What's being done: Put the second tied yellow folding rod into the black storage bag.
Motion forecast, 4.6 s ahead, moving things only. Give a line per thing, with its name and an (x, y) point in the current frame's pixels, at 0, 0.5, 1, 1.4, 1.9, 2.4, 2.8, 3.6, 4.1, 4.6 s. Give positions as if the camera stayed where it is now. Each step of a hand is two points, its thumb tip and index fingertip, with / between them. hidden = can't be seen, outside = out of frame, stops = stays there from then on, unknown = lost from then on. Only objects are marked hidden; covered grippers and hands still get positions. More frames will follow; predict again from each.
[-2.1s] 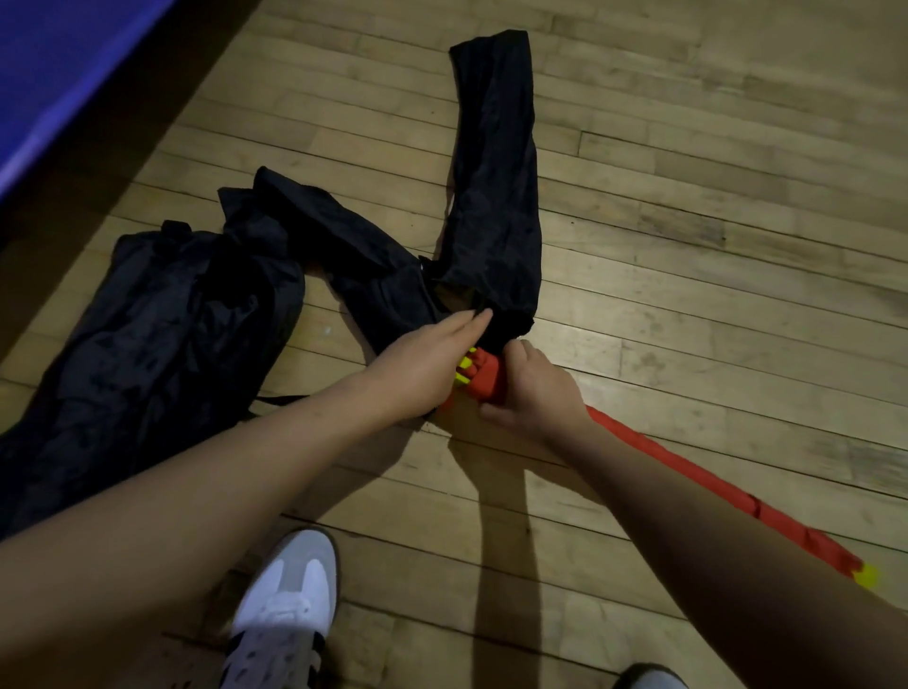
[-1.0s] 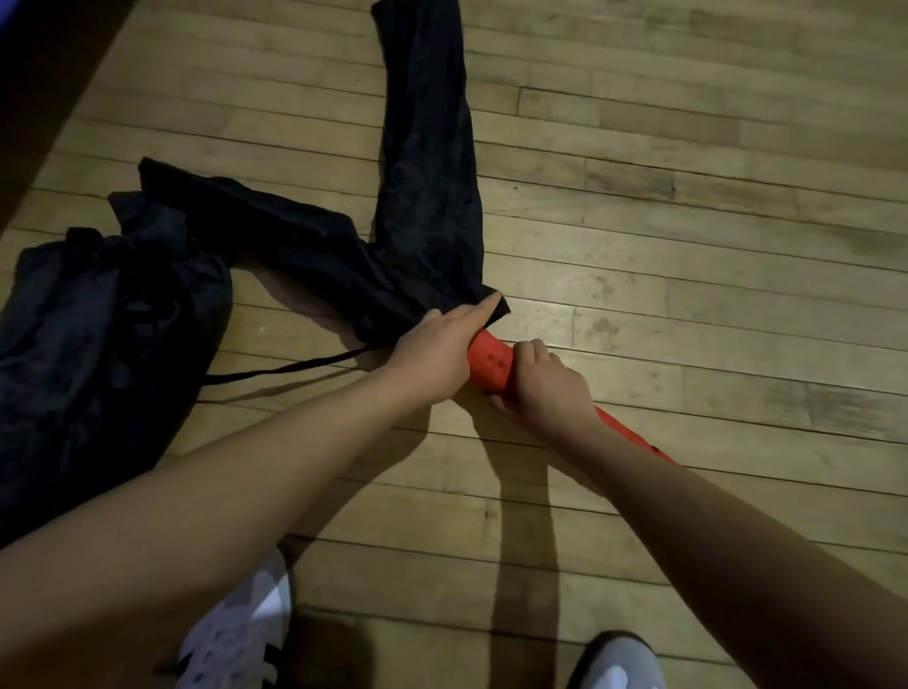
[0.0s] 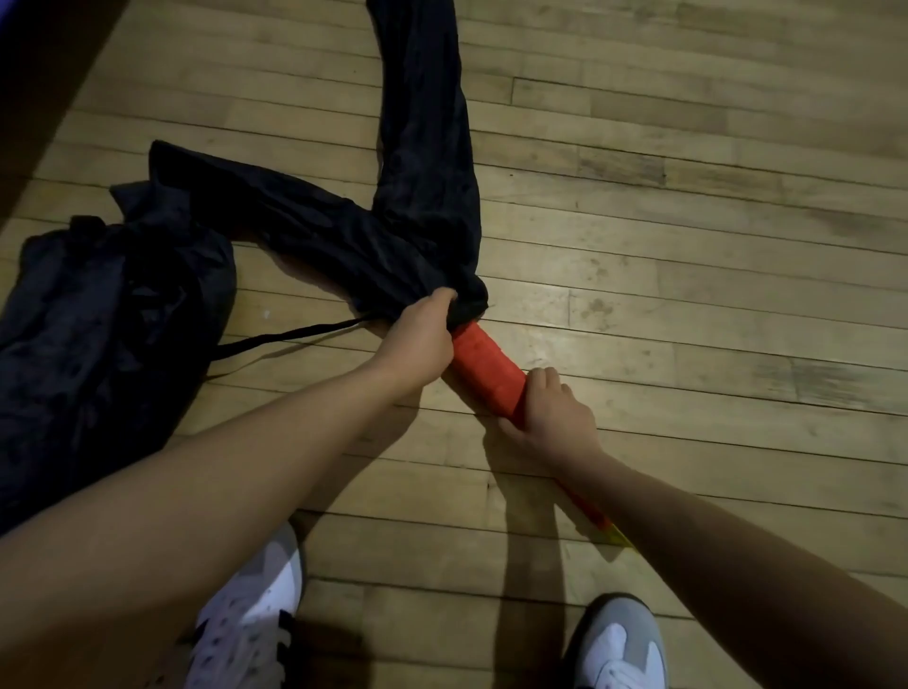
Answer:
yellow folding rod bundle tied with red strap: (506, 388) (454, 364) (470, 404) (495, 429) (499, 442) (397, 389) (379, 372) hidden hidden hidden
black storage bag with carry strap: (309, 230) (314, 189) (311, 205) (334, 216) (341, 230) (316, 217) (306, 185) (291, 144) (293, 119) (302, 97)
left hand: (436, 323)/(454, 285) (399, 320)/(413, 310) (484, 426)/(425, 330) (526, 487)/(453, 352) (523, 485)/(463, 358) (404, 411)/(366, 313) (359, 346)/(365, 310) (330, 277)/(338, 264) (336, 261)/(325, 194) (335, 230)/(350, 192)
right hand: (494, 412)/(526, 378) (414, 343)/(455, 326) (462, 331)/(443, 322) (485, 345)/(473, 342) (493, 361)/(485, 364) (423, 377)/(408, 372) (399, 360)/(368, 338) (382, 295)/(380, 291) (397, 279)/(384, 261) (411, 265)/(396, 247)

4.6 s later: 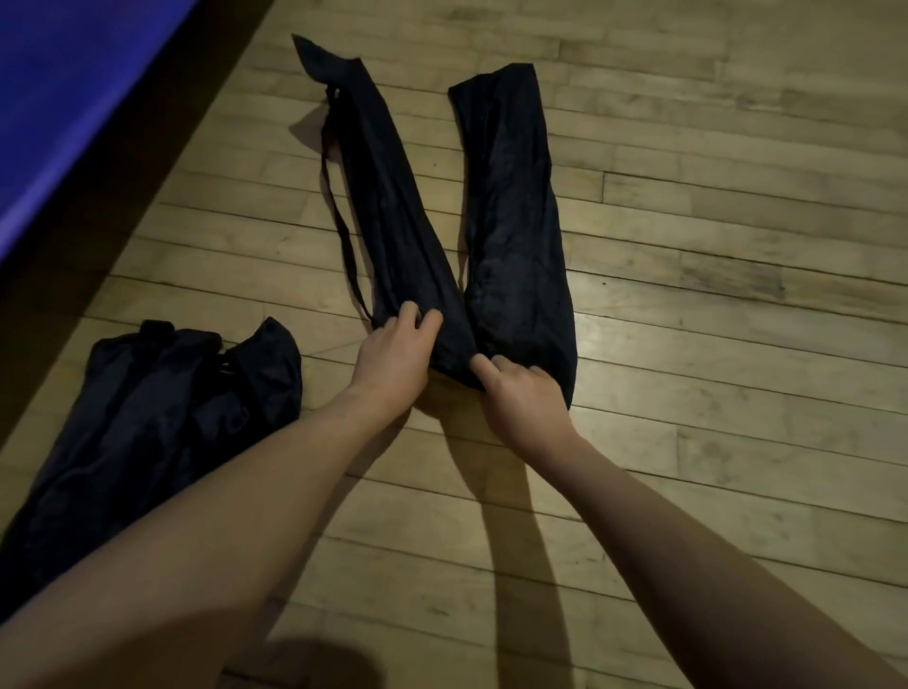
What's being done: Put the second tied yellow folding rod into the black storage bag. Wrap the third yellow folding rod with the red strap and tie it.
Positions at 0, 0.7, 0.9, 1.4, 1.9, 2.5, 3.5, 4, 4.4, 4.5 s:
yellow folding rod bundle with long red strap: hidden outside outside outside outside outside (756, 594) (624, 546) (574, 506) (565, 498)
left hand: (414, 352)/(433, 311) (733, 478)/(710, 459) outside/(895, 570) outside outside (881, 631)/(901, 624) (779, 578)/(752, 509) (636, 526)/(632, 489) (559, 480)/(551, 454) (557, 476)/(547, 448)
right hand: (496, 394)/(481, 374) (822, 529)/(807, 526) outside outside outside outside (856, 629)/(816, 544) (724, 532)/(730, 509) (643, 570)/(641, 530) (624, 582)/(612, 545)

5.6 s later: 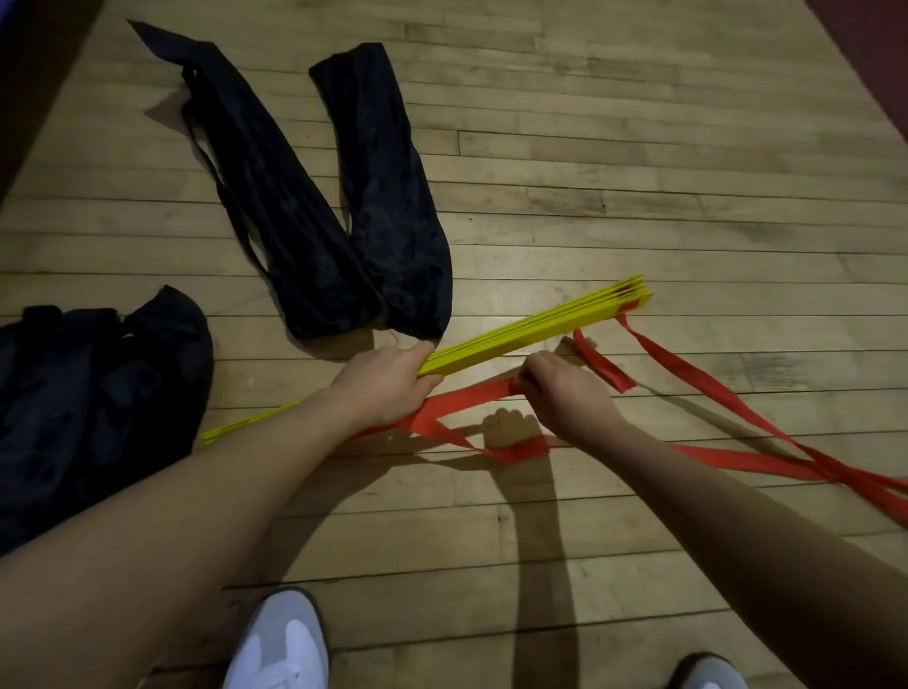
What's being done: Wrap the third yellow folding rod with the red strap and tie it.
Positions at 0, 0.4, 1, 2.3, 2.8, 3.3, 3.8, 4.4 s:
yellow folding rod bundle with long red strap: (430, 364) (423, 374) (404, 392) (365, 420) (368, 417) (360, 410) (363, 409) (355, 417)
left hand: (443, 369)/(435, 344) (443, 375)/(419, 361) (423, 397)/(409, 374) (491, 389)/(483, 374) (513, 383)/(520, 350) (518, 370)/(511, 352) (529, 361)/(516, 331) (501, 370)/(499, 335)
right hand: (514, 377)/(526, 375) (521, 367)/(530, 369) (529, 363)/(537, 328) (551, 387)/(556, 371) (547, 381)/(571, 331) (560, 372)/(554, 372) stops

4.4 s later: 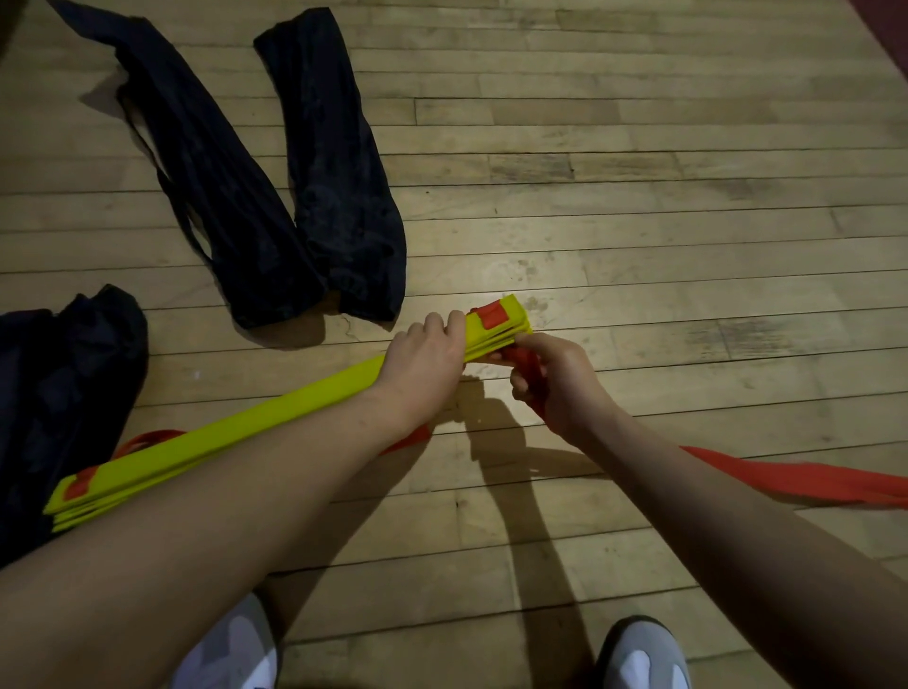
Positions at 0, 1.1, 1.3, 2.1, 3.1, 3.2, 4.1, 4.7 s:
yellow folding rod bundle with long red strap: (295, 408) (313, 415) (315, 404) (351, 432) (340, 434) (339, 435) (346, 426) (346, 448)
left hand: (452, 350)/(448, 314) (471, 338)/(458, 302) (457, 342)/(450, 301) (462, 332)/(456, 321) (467, 346)/(459, 301) (464, 340)/(450, 322) (447, 331)/(446, 301) (466, 354)/(442, 315)
right hand: (511, 342)/(501, 351) (498, 346)/(480, 357) (493, 331)/(481, 352) (512, 329)/(508, 353) (482, 356)/(468, 369) (471, 365)/(463, 369) (467, 310)/(466, 344) (486, 330)/(480, 359)

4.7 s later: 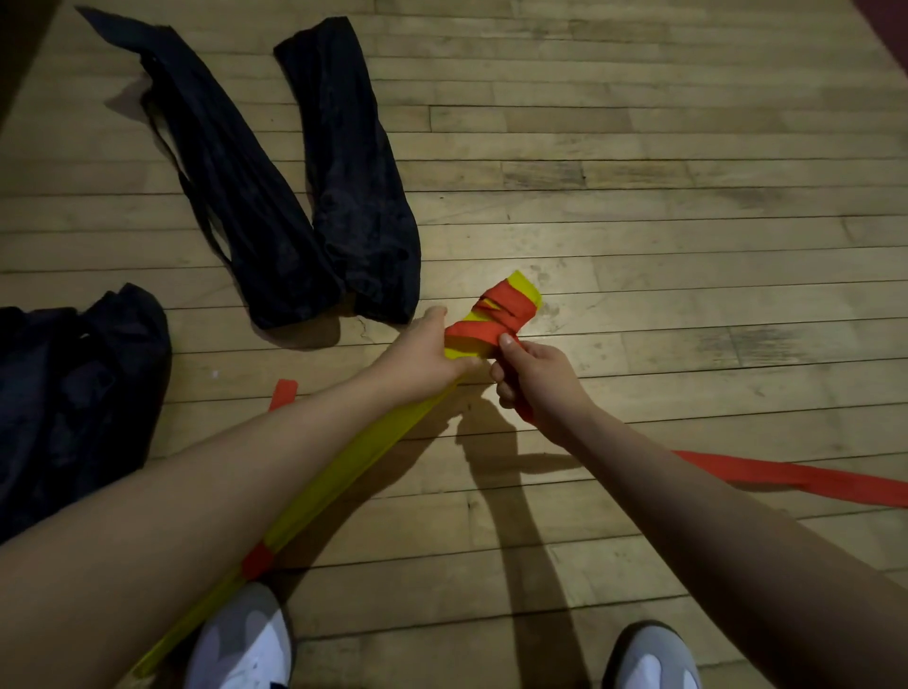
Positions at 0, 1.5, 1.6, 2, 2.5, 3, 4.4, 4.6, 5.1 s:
yellow folding rod bundle with long red strap: (362, 448) (310, 418) (304, 414) (291, 397) (302, 422) (328, 405) (349, 413) (358, 419) (358, 402)
left hand: (480, 357)/(457, 318) (426, 357)/(419, 321) (419, 353)/(417, 317) (410, 367)/(397, 315) (409, 373)/(395, 345) (437, 380)/(429, 319) (454, 389)/(422, 343) (453, 388)/(440, 354) (449, 365)/(436, 333)
right hand: (501, 334)/(495, 362) (462, 365)/(449, 381) (455, 363)/(438, 376) (439, 374)/(428, 388) (432, 386)/(422, 396) (471, 378)/(458, 397) (471, 382)/(461, 396) (483, 378)/(471, 388) (468, 368)/(456, 382)

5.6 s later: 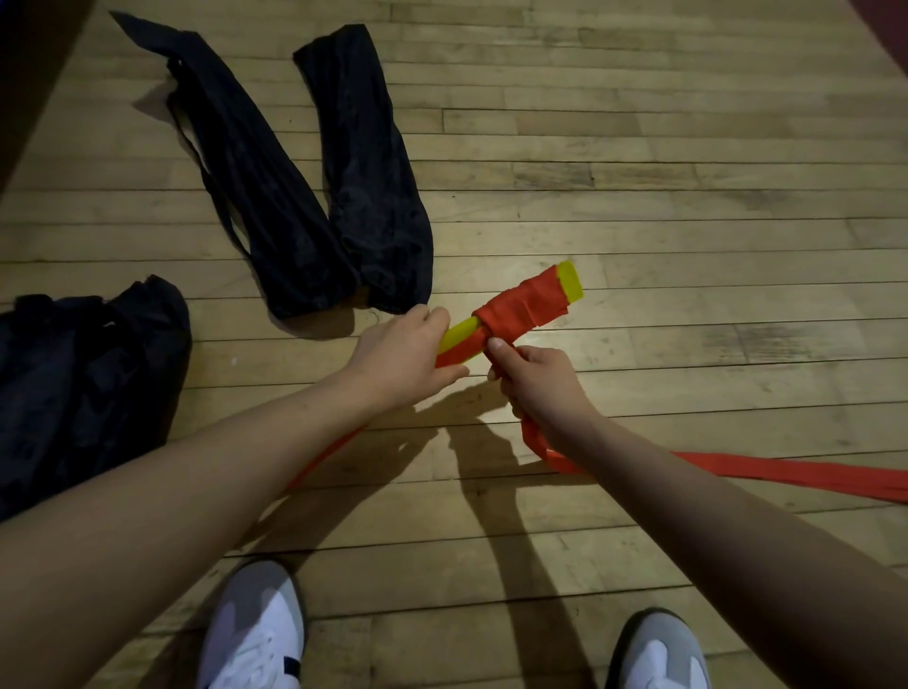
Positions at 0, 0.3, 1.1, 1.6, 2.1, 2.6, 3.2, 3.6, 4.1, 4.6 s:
yellow folding rod bundle with long red strap: (386, 386) (388, 389) (381, 403) (369, 392) (381, 379) (383, 382) (386, 358) (379, 384) (379, 390) (366, 386)
left hand: (472, 358)/(446, 322) (462, 357)/(447, 325) (456, 370)/(432, 343) (433, 365)/(428, 328) (447, 357)/(442, 319) (447, 367)/(443, 349) (442, 346)/(435, 339) (431, 356)/(426, 333) (432, 361)/(428, 320) (417, 367)/(396, 334)
right hand: (491, 337)/(491, 376) (484, 344)/(476, 371) (480, 362)/(478, 386) (461, 359)/(459, 382) (483, 346)/(473, 371) (486, 356)/(470, 363) (476, 341)/(461, 345) (453, 355)/(455, 376) (457, 350)/(449, 369) (439, 366)/(430, 387)

